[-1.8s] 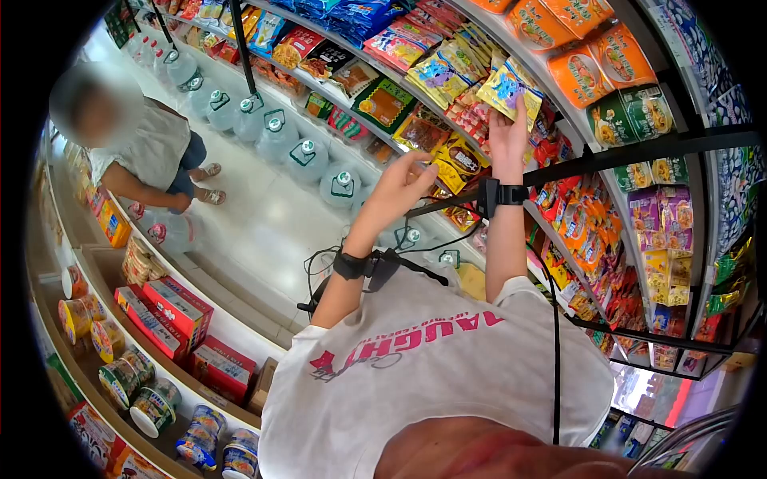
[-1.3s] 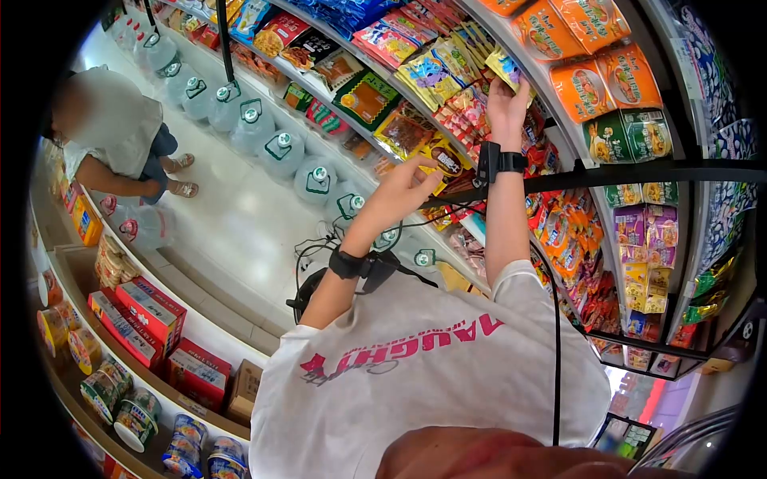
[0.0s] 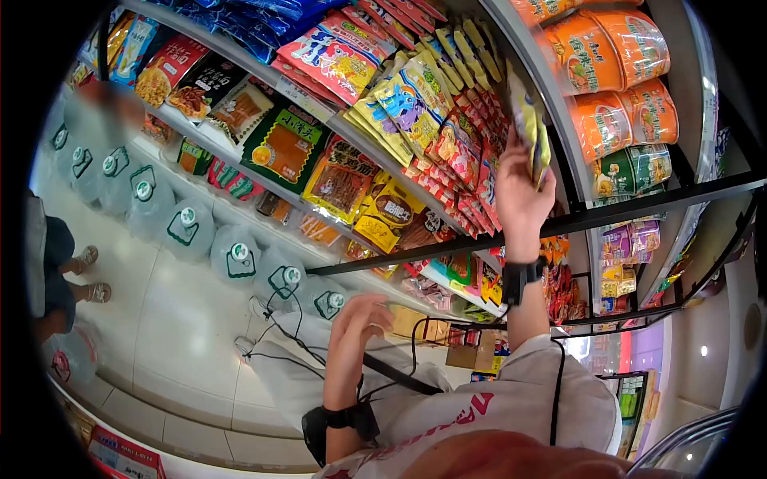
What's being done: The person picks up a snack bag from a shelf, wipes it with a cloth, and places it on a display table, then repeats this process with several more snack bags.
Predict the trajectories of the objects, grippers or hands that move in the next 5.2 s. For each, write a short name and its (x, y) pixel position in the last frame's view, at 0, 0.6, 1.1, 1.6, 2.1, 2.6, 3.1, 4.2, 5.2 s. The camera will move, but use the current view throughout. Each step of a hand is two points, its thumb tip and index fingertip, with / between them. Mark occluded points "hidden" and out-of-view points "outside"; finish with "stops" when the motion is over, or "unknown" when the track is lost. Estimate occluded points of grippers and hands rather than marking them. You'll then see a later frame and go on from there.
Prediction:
yellow cartoon snack bag: (538, 141) (397, 291) (523, 114) (520, 76) hidden hidden hidden hidden hidden
yellow cartoon snack bags: (523, 110) (308, 294) (314, 298) (324, 291) (329, 280) (330, 263) (388, 204) (463, 112) hidden
left hand: (367, 302)/(383, 298) (297, 330)/(304, 305) (315, 321)/(311, 301) (327, 314)/(324, 295) (333, 303)/(330, 287) (337, 282)/(334, 268) (411, 234)/(365, 210) (469, 157)/(466, 125) (659, 409)/(664, 403)
right hand: (550, 161)/(528, 133) (390, 307)/(373, 282) (546, 142)/(530, 130) (544, 93)/(533, 79) (533, 83)/(532, 74) (525, 73)/(526, 59) (446, 181)/(435, 149) (458, 145)/(468, 121) (556, 354)/(555, 347)

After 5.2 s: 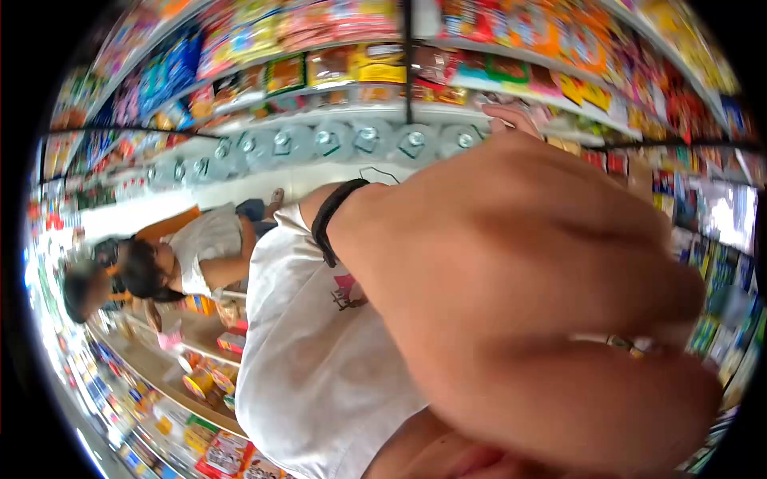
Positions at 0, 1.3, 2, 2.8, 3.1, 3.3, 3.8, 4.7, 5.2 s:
grey cloth: hidden outside outside (722, 307) (722, 302) (724, 305) (730, 309) (729, 294) (737, 282)
left hand: (621, 319)/(645, 307) (675, 371)/(673, 371) (662, 392)/(659, 393) (712, 322)/(719, 321) (715, 298)/(716, 293) (719, 298)/(719, 292) (722, 305)/(728, 296) (721, 283)/(722, 273) (727, 274)/(725, 271)
right hand: (496, 121)/(489, 111) (584, 451)/(580, 455) (536, 476)/outside (709, 323)/(712, 320) (715, 300)/(719, 294) (716, 298)/(719, 291) (723, 294)/(723, 291) (723, 276)/(723, 272) (732, 263)/(732, 259)

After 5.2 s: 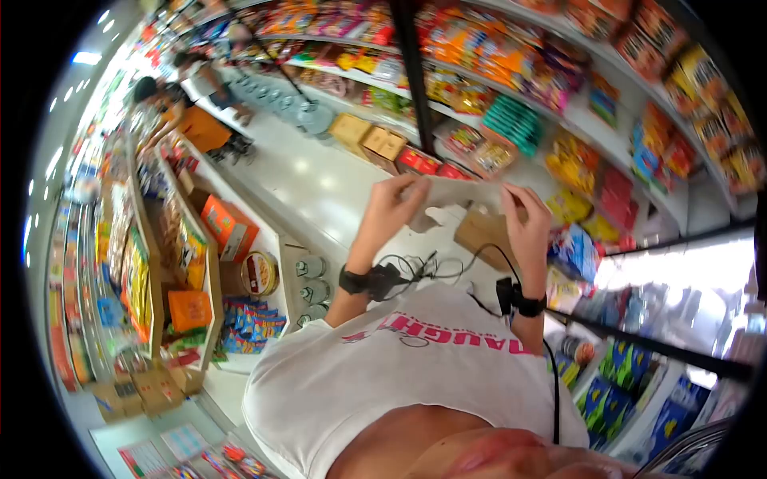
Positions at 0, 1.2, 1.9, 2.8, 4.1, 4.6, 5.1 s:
grey cloth: (455, 196) (340, 189) (420, 154) (524, 216) (511, 230) (559, 234) (552, 250)
left hand: (427, 185)/(427, 186) (355, 193)/(353, 189) (394, 146)/(420, 159) (507, 174)/(508, 180) (521, 186)/(518, 193) (606, 122)/(604, 130) (533, 181)/(527, 185)
right hand: (506, 193)/(507, 184) (368, 203)/(379, 185) (411, 177)/(415, 171) (516, 230)/(516, 230) (505, 249)/(504, 249) (561, 253)/(563, 257) (552, 267)/(555, 269)

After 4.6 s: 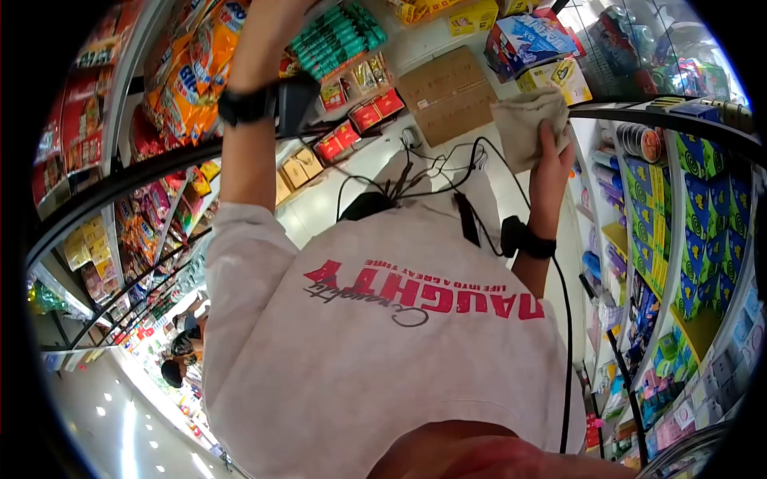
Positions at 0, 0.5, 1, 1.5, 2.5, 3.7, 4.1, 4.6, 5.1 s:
grey cloth: (529, 127) (537, 147) (531, 153) (533, 152) (537, 148) (527, 182) (516, 219) (487, 212) (472, 194)
left hand: outside (420, 65)/(422, 74) (414, 64)/(408, 78) unknown
right hand: (548, 123)/(550, 112) (553, 142)/(556, 130) (548, 150)/(549, 139) unknown

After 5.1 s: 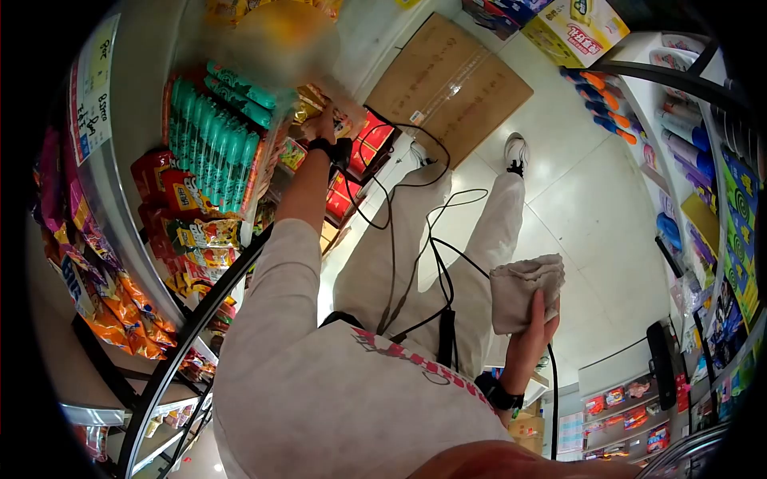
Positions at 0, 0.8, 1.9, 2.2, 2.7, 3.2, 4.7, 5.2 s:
grey cloth: (525, 292) (555, 288) (386, 348) (364, 353) (380, 350) (392, 311) (396, 306) (396, 316)
bunch of long orange snack packets: (316, 108) (320, 121) (315, 337) (320, 378) (349, 373) (367, 323) (370, 318) (366, 328)
bunch of long orange snack packets: hidden hidden (307, 130) (307, 130) (307, 130) (302, 132) (294, 148) (301, 159)
left hand: (330, 108)/(311, 123) (308, 135)/(305, 137) (380, 347)/(375, 323) (368, 365)/(365, 352) (388, 364)/(386, 352) (399, 326)/(398, 318) (401, 322)/(402, 312) (401, 330)/(400, 320)
right hand: (542, 294)/(550, 282) (574, 286)/(573, 262) (362, 342)/(368, 326) (305, 327)/(305, 318) (307, 190)/(318, 181) (306, 144)/(315, 133) (277, 170)/(282, 148) (271, 177)/(279, 159)

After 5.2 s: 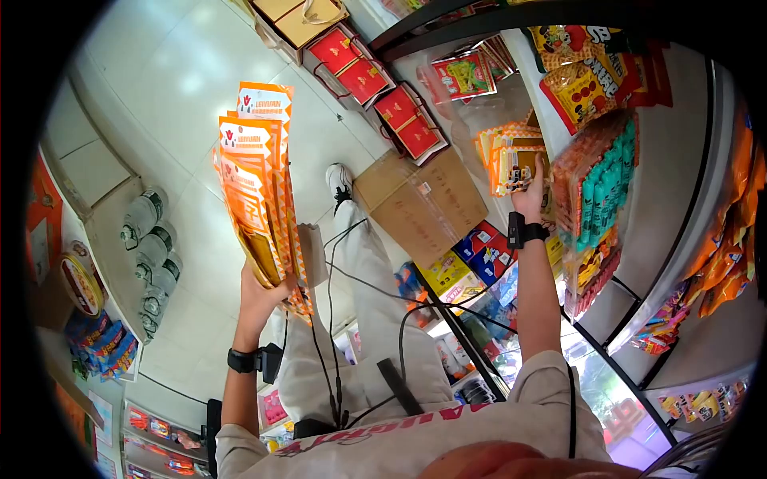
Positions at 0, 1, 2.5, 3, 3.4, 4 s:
bunch of long orange snack packets: (262, 198) (155, 247) hidden hidden hidden hidden
bunch of long orange snack packets: (511, 157) (407, 201) hidden hidden hidden hidden
left hand: (292, 274)/(282, 252) (209, 349)/(196, 313) unknown
right hand: (540, 155)/(530, 149) (408, 226)/(395, 216) unknown

